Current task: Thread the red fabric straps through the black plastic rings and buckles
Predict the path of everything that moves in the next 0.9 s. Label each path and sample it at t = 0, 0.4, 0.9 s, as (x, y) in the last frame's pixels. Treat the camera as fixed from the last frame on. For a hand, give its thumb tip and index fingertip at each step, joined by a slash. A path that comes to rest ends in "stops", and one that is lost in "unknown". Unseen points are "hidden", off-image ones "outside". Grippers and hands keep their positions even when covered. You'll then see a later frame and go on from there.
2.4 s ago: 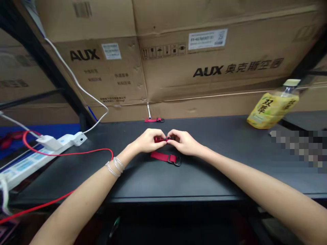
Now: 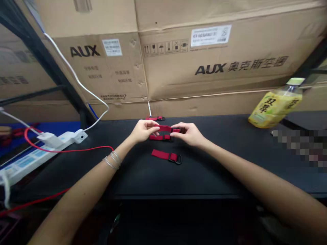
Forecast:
right hand: (171, 135)/(170, 130) (172, 134)/(173, 133) (170, 131)/(176, 135)

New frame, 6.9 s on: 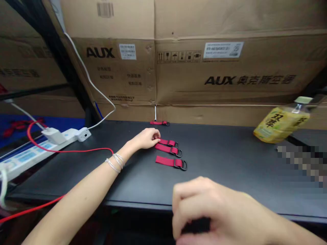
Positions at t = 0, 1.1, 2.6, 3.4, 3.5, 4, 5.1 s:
left hand: (160, 140)/(159, 140) (163, 145)/(163, 144) (164, 147)/(164, 146) stops
right hand: outside (174, 151)/(173, 143) (175, 165)/(173, 151) (176, 166)/(173, 152) (176, 166)/(173, 152) (176, 167)/(173, 152) (177, 169)/(173, 154)

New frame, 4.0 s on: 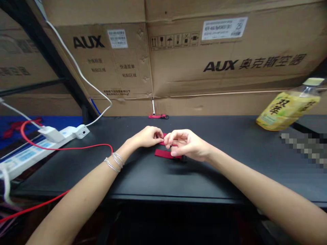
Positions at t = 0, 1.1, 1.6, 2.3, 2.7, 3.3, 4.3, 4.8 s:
left hand: (163, 141)/(163, 140) (161, 141)/(163, 139) (160, 141)/(163, 139) (161, 141)/(163, 139) (172, 140)/(170, 140) (173, 140)/(168, 140) stops
right hand: (174, 158)/(170, 144) (174, 161)/(170, 146) (174, 161)/(171, 147) (174, 162)/(171, 147) (168, 141)/(171, 138) (172, 139)/(171, 141) stops

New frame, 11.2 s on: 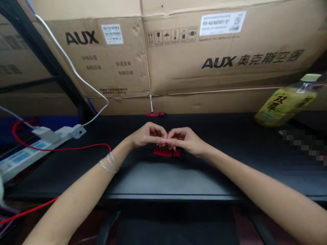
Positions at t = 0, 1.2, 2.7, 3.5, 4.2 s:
right hand: (166, 144)/(168, 145) (167, 142)/(169, 142) (167, 136)/(169, 136) stops

